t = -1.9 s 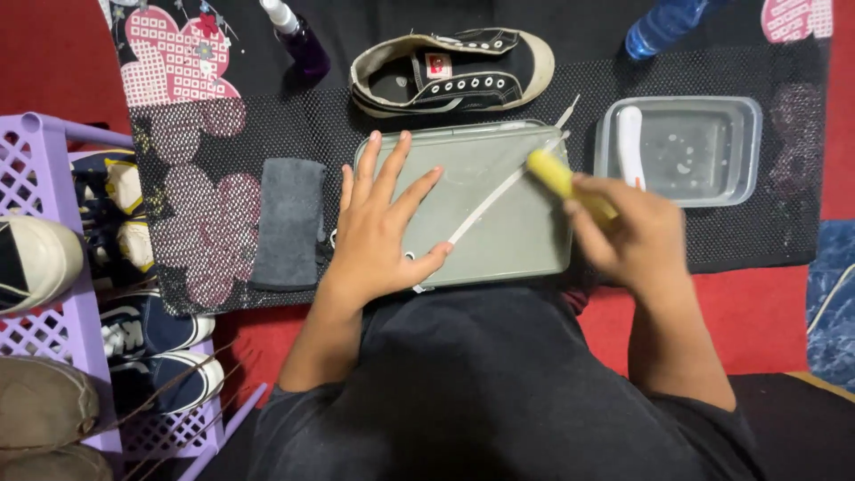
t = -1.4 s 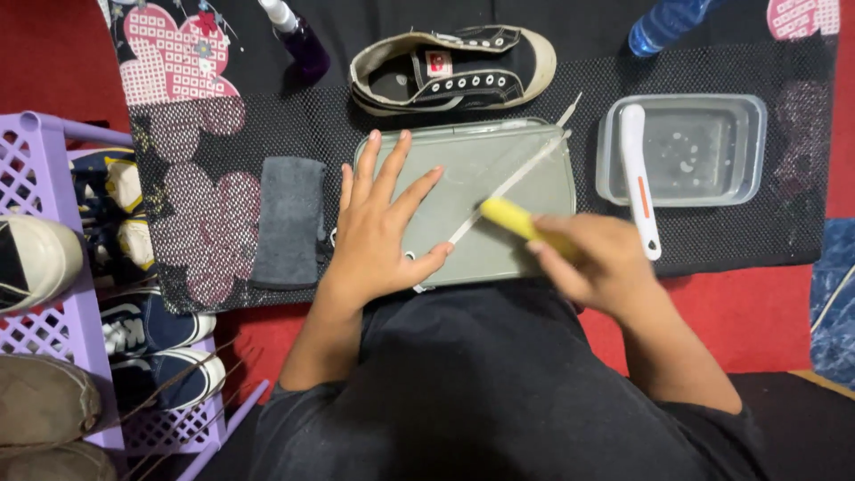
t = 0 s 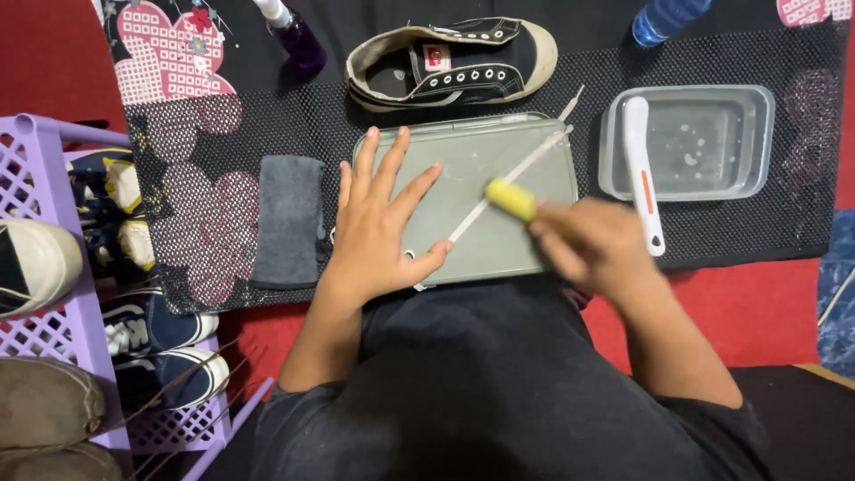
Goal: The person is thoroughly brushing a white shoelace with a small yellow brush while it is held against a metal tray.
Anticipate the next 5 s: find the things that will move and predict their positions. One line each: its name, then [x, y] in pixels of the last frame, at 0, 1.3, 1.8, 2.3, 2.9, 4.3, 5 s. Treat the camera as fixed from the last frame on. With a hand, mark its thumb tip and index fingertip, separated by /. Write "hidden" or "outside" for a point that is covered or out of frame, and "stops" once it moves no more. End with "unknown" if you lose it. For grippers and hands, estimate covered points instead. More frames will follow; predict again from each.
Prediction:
small yellow brush: [528, 210] [557, 194] [513, 232] [518, 219] [561, 182] [546, 200] [575, 180]
right hand: [538, 229]/[537, 209] [563, 215]/[575, 193] [522, 247]/[519, 227] [528, 235]/[527, 220] [567, 199]/[572, 181] [559, 221]/[554, 203] [578, 199]/[586, 184]

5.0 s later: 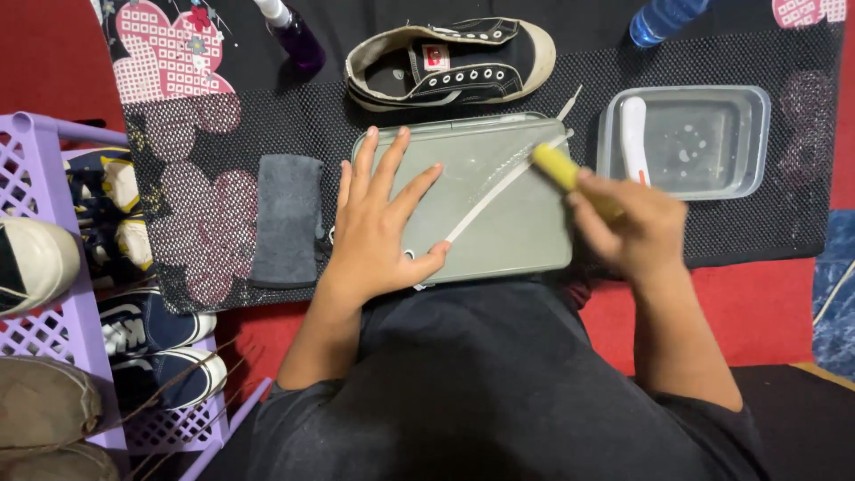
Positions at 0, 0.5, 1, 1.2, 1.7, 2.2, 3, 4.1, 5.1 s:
small yellow brush: [573, 179] [586, 170] [540, 211] [560, 180] [553, 195] [569, 176] [567, 175] [564, 176] [512, 236]
left hand: [447, 245]/[442, 168] [446, 248]/[442, 171] [445, 252]/[441, 173] [444, 253]/[439, 163] [446, 256]/[432, 154] [454, 246]/[429, 152] [445, 255]/[429, 149] [441, 257]/[437, 158] [435, 262]/[434, 158]
right hand: [577, 198]/[585, 183] [587, 189]/[596, 172] [550, 235]/[559, 211] [563, 203]/[573, 188] [558, 209]/[559, 189] [575, 196]/[582, 172] [574, 196]/[580, 175] [571, 196]/[576, 177] [525, 253]/[522, 230]

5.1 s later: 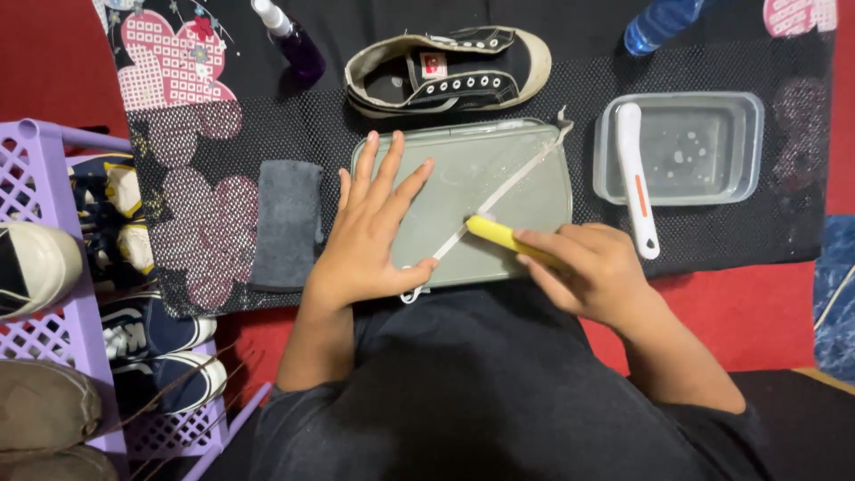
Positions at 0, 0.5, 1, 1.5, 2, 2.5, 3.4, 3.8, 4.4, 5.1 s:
small yellow brush: [510, 239] [528, 204] [564, 177] [564, 183] [537, 207] [531, 210] [576, 173] [537, 199] [588, 165] [571, 178]
white shoelace: [450, 244] [449, 243] [448, 244] [447, 243] [447, 242] [483, 201] [476, 211] [474, 213] [469, 219] [468, 220]
left hand: [434, 265]/[432, 163] [432, 266]/[434, 166] [433, 267]/[435, 167] [431, 266]/[436, 168] [431, 268]/[442, 183] [492, 239]/[479, 215] [474, 238]/[465, 227] [476, 244]/[466, 230] [475, 240]/[460, 236] [474, 243]/[459, 235]
right hand: [524, 256]/[520, 234] [539, 227]/[539, 210] [568, 194]/[576, 180] [573, 207]/[575, 187] [545, 227]/[547, 207] [540, 227]/[538, 204] [580, 195]/[578, 175] [551, 221]/[545, 204] [584, 186]/[591, 160] [584, 203]/[582, 185]

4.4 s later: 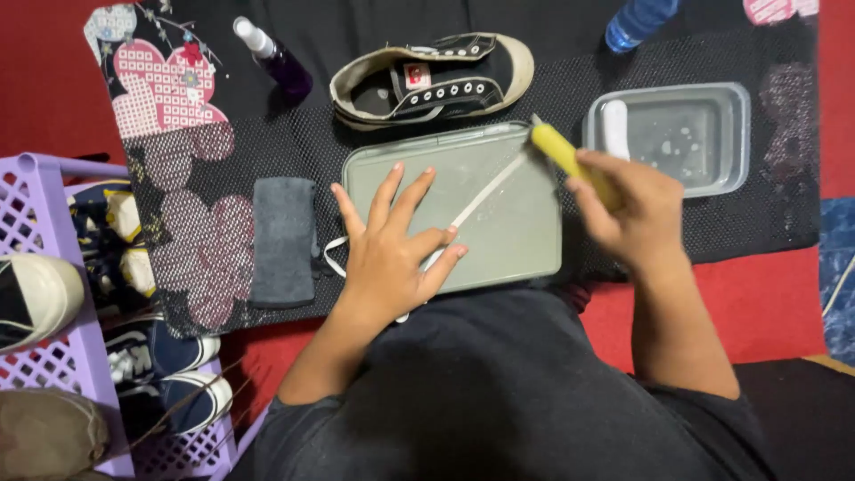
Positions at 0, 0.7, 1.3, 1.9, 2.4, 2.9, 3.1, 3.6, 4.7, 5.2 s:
small yellow brush: [573, 164] [558, 177] [555, 182] [533, 190] [606, 117] [587, 126] [571, 122] [587, 125] [564, 129] [559, 139]
left hand: [463, 244]/[449, 240] [463, 247]/[448, 239] [458, 243]/[449, 245] [457, 242]/[443, 250] [456, 243]/[437, 256] stops
right hand: [571, 184]/[576, 159] [572, 201]/[568, 184] [571, 206]/[569, 183] [549, 212]/[541, 194] [608, 134]/[612, 111] [587, 134]/[579, 139] [562, 136]/[541, 119] [560, 128]/[572, 129] [565, 148]/[556, 144] [560, 111]/[588, 137]

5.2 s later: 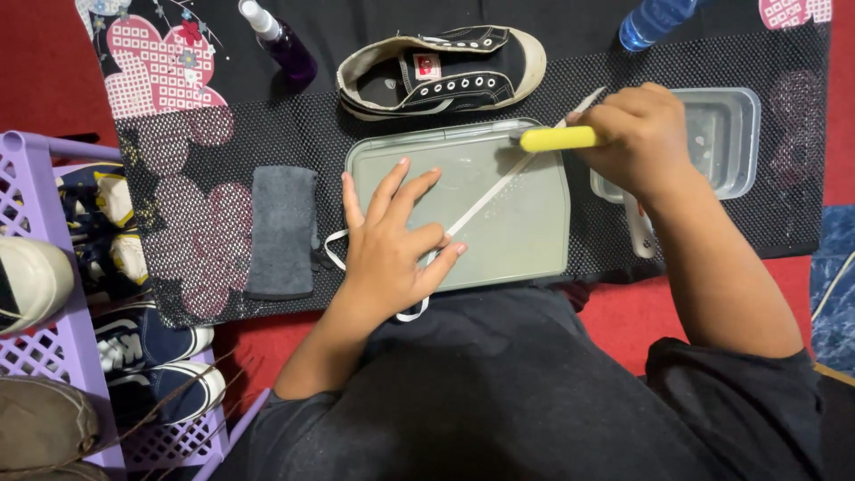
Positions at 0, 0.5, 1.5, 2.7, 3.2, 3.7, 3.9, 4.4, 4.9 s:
small yellow brush: [566, 138] [609, 139] [668, 188] [683, 204] [670, 205] [665, 199] [659, 205] [658, 184] [658, 184]
white shoelace: [453, 231] [452, 232] [464, 222] stops
blue spray bottle: [655, 20] [655, 20] [655, 20] [655, 20] [655, 20] [655, 20] [655, 20] [655, 20] [694, 51]
left hand: [462, 246]/[439, 254] [462, 246]/[439, 252] [468, 251]/[456, 239] [471, 252]/[461, 233] stops
right hand: [568, 109]/[596, 137] [613, 158]/[609, 146] [670, 209]/[680, 193] [676, 226]/[695, 209] [670, 230]/[685, 208] [665, 224]/[681, 204] [654, 231]/[670, 208] unknown

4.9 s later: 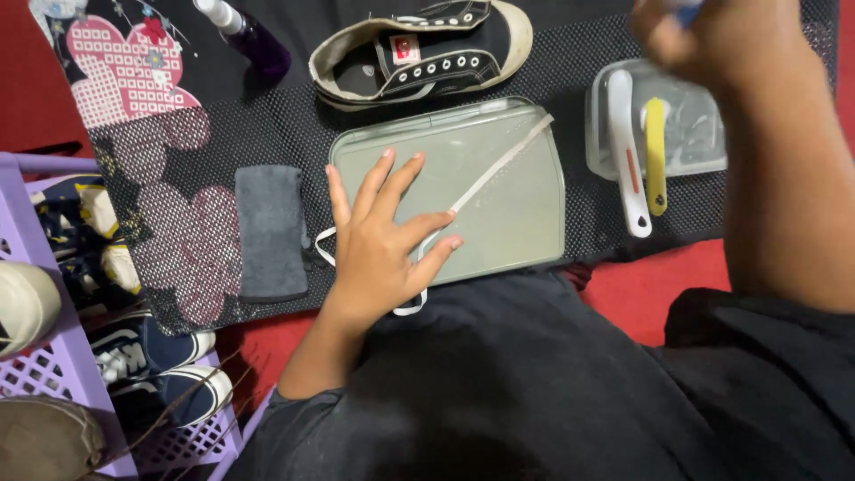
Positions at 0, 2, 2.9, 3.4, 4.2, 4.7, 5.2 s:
small yellow brush: [656, 155] [656, 155] [659, 162] [677, 159] [700, 169] [670, 173] [714, 171]
blue spray bottle: [685, 12] [581, 9] stops
left hand: [460, 238]/[451, 222] [461, 240]/[451, 222] [458, 241]/[449, 225] [459, 242]/[450, 224] [460, 242]/[449, 224] [457, 238]/[449, 223] [410, 231]/[445, 226]
right hand: [638, 45]/[654, 21] outside [672, 206]/[670, 177] [690, 211]/[687, 164] [691, 199]/[715, 173] [660, 196]/[686, 167] [706, 191]/[724, 164]

